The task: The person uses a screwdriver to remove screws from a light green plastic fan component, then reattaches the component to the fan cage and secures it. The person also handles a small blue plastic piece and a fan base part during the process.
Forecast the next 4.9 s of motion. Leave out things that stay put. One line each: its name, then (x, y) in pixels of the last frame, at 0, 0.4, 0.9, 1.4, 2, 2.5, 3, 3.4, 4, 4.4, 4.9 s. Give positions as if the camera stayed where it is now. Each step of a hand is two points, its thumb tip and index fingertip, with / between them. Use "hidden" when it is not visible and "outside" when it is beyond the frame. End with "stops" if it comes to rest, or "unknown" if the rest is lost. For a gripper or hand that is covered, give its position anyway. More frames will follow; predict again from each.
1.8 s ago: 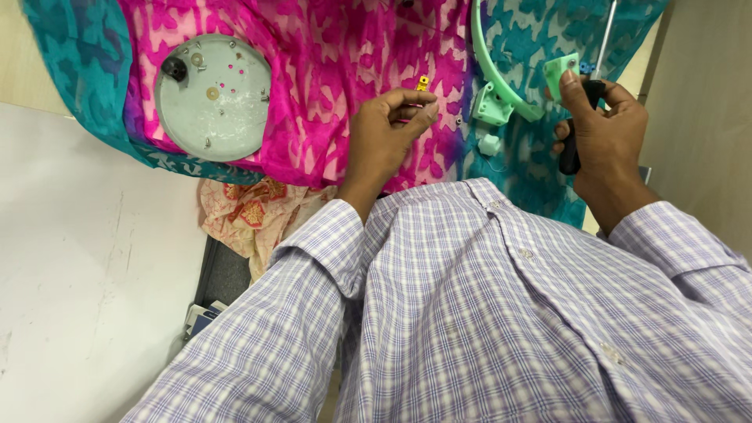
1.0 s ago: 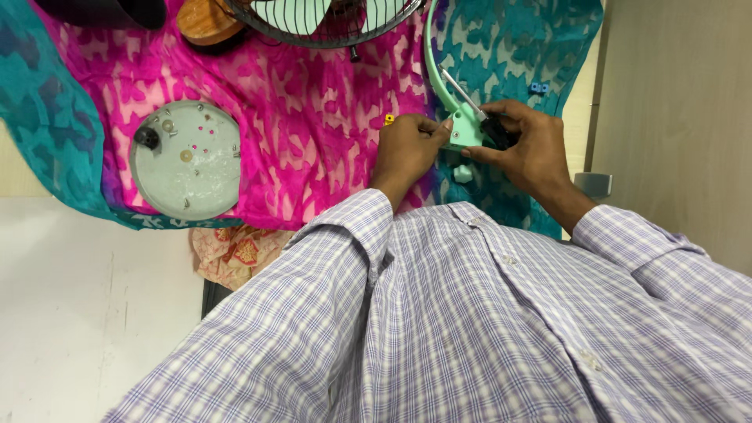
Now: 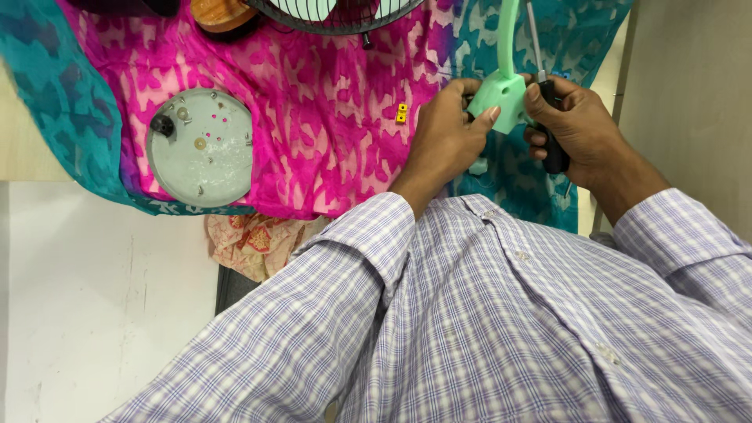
black-handled screwdriver: (544, 85) (534, 99) (544, 88) (536, 88) (529, 104) (522, 108) (522, 109) (528, 101) (542, 95) (545, 91) (553, 89)
light green curved fan arm with bracket: (505, 49) (484, 62) (486, 53) (479, 55) (465, 70) (452, 52) (444, 45) (443, 41) (460, 51) (467, 64) (468, 62)
light green plastic bracket cover: (498, 101) (492, 118) (495, 103) (484, 104) (479, 128) (477, 132) (477, 140) (480, 135) (486, 121) (487, 117) (491, 115)
left hand: (498, 106)/(478, 84) (499, 109)/(476, 113) (476, 89)/(476, 98) (475, 109)/(462, 112) (435, 104)/(435, 87) (475, 93)/(482, 76) (487, 101)/(481, 94) (479, 105)/(478, 95) (479, 96)/(471, 78) (475, 103)/(462, 88) (487, 102)/(478, 102)
right hand: (529, 85)/(515, 92) (514, 101)/(511, 126) (507, 104)/(522, 120) (494, 109)/(507, 118) (487, 134)/(502, 126) (482, 141)/(499, 132) (484, 146)/(496, 138) (489, 141)/(503, 131) (494, 128)/(509, 120) (495, 124)/(509, 115) (502, 122)/(517, 114)

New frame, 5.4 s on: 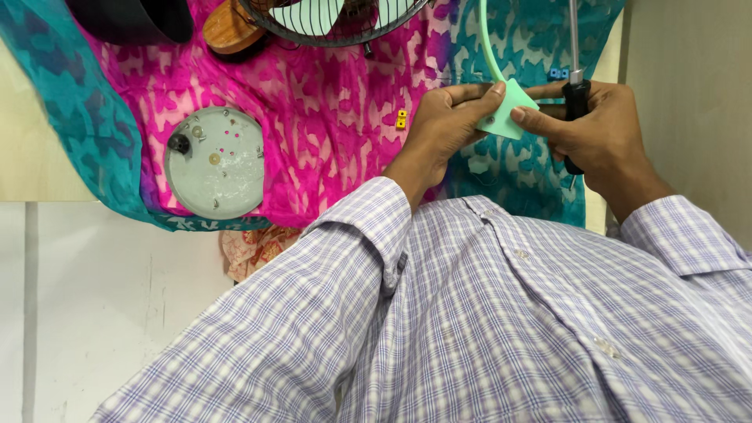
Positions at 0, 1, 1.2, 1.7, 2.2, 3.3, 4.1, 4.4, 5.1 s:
black-handled screwdriver: (576, 86) (567, 90) (549, 97) (544, 98) (547, 94) (488, 87) stops
light green curved fan arm with bracket: (488, 53) (488, 59) (483, 60) (467, 58) (450, 50) (516, 62) (536, 54) (564, 54) (574, 47)
light green plastic bracket cover: (508, 110) (506, 117) (501, 116) (494, 112) (489, 98) (511, 127) (520, 117) (539, 120) (548, 118)
left hand: (501, 89)/(498, 95) (499, 101)/(489, 100) (492, 99)/(484, 101) (482, 94)/(491, 115) (471, 83)/(491, 93) (495, 120)/(497, 124) (555, 112)/(515, 107) (539, 111)/(527, 98) outside/(325, 19)
right hand: (518, 118)/(531, 101) (513, 125)/(526, 102) (510, 127)/(522, 112) (513, 119)/(518, 109) (519, 112)/(527, 96) (526, 98)/(529, 80) (526, 87)/(558, 73) (577, 67)/(537, 93) (588, 65)/(551, 77)

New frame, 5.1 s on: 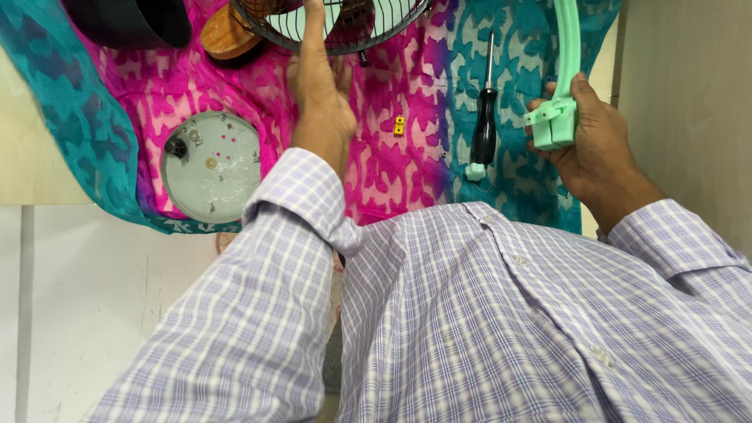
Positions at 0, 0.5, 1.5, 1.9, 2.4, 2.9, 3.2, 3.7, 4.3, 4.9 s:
light green curved fan arm with bracket: (569, 59) (560, 60) (492, 93) (482, 89) (484, 108) (484, 108) (483, 103) (477, 93) (479, 100) (482, 112)
light green plastic bracket cover: (544, 128) (547, 130) (497, 122) (493, 123) (490, 128) (490, 131) (489, 130) (490, 124) (489, 130) (489, 140)
fan head with black wire cage and green blades: (331, 12) outside (431, 36) (446, 32) (496, 46) (480, 41) (478, 38) (477, 33) (492, 33) (491, 41)
left hand: (311, 2)/(326, 30) outside (395, 17)/(413, 22) (411, 11)/(427, 21) (441, 28)/(453, 45) (440, 24)/(439, 66) (440, 22)/(450, 48) (434, 14)/(443, 34) (451, 13)/(461, 38) (476, 32)/(453, 91)
right hand: (583, 76)/(547, 87) (584, 78)/(542, 91) (499, 69)/(467, 85) (492, 74)/(461, 87) (495, 92)/(465, 96) (482, 95)/(461, 97) (485, 95)/(463, 96) (486, 83)/(456, 87) (478, 90)/(451, 94) (506, 105)/(461, 109)

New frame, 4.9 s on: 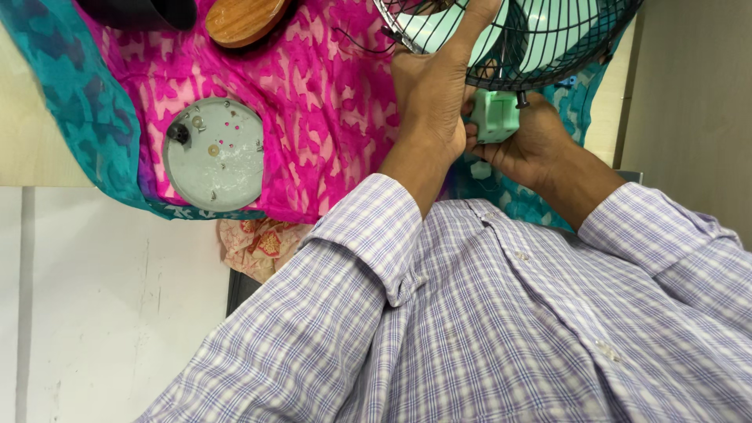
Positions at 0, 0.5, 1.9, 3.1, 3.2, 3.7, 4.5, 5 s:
light green curved fan arm with bracket: (490, 100) (489, 93) (503, 101) (512, 90) (511, 92) (514, 80) (545, 63) (552, 40)
light green plastic bracket cover: (497, 129) (496, 123) (507, 120) (524, 111) (523, 113) (527, 102) (557, 82) (567, 65)
fan head with black wire cage and green blades: (508, 21) (501, 21) (505, 25) (426, 25) (430, 29) (440, 24) outside outside
left hand: (490, 13)/(463, 76) (484, 1)/(478, 38) (495, 19)/(482, 57) (433, 44)/(439, 67) (431, 47)/(439, 72) (442, 25)/(447, 45) outside/(521, 17) outside
right hand: (515, 93)/(469, 97) (528, 63)/(476, 72) (474, 119)/(481, 130) (498, 107)/(564, 30) (496, 111)/(570, 36) (498, 94)/(581, 23) (530, 81)/(663, 8) (544, 63)/outside

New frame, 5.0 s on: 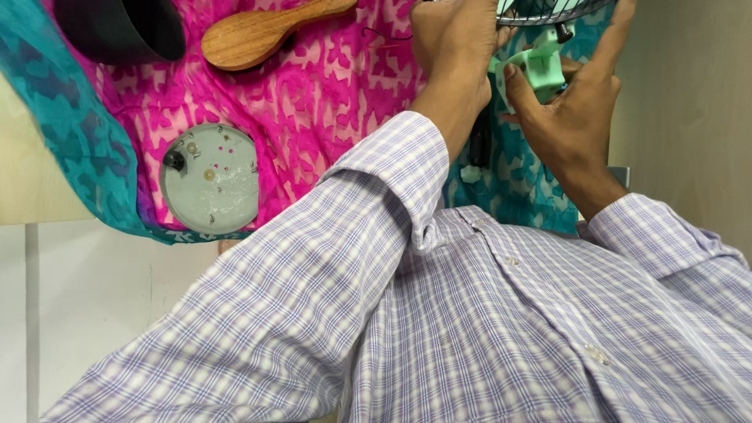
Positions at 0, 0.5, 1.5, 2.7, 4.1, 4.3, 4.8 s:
black-handled screwdriver: (482, 127) (482, 127) hidden hidden (503, 120) (501, 123) (532, 123)
light green curved fan arm with bracket: (529, 61) (517, 84) (517, 78) (530, 84) (518, 58) (531, 62) (548, 59)
light green plastic bracket cover: (544, 83) (529, 106) (527, 97) (531, 99) (433, 115) stops
fan head with black wire cage and green blades: (535, 6) (505, 20) (492, 21) (510, 22) (449, 42) (446, 44) (430, 35)
left hand: outside/(499, 5) outside/(481, 57) (514, 16)/(480, 58) (550, 24)/(468, 25) (425, 24)/(414, 23) (414, 21)/(416, 26) (386, 11)/(381, 21)
right hand: (524, 82)/(628, 8) (502, 99)/(606, 30) (505, 93)/(606, 24) (496, 105)/(618, 28) (482, 135)/(490, 117) (480, 126)/(491, 115) (517, 130)/(515, 126)

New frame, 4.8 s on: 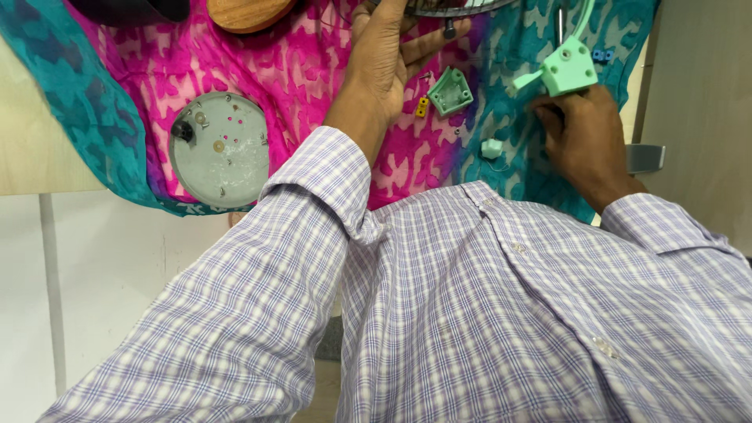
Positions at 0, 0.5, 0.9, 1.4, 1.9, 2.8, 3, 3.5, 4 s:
black-handled screwdriver: (560, 103) (545, 138) stops
light green curved fan arm with bracket: (578, 35) (578, 35) (577, 29) (561, 29) (550, 38) (554, 33) (555, 35) (560, 33) (556, 26)
light green plastic bracket cover: (450, 92) (450, 92) (450, 92) (463, 102) (499, 99) (502, 83) (499, 97) (505, 93) (512, 77)
fan head with black wire cage and green blades: (452, 5) (431, 17) stops
left hand: outside outside/(390, 5) (344, 41)/(375, 45) (463, 121)/(444, 88) (504, 112)/(491, 73) (514, 96)/(498, 73) (505, 85)/(510, 76) (508, 86)/(518, 82) (503, 73)/(514, 75)
right hand: (539, 113)/(537, 108) (551, 112)/(595, 72) (539, 100)/(535, 87) (536, 90)/(528, 71) (520, 96)/(528, 62) (523, 95)/(529, 55) (517, 105)/(524, 61) (514, 105)/(521, 64) (514, 101)/(525, 47)

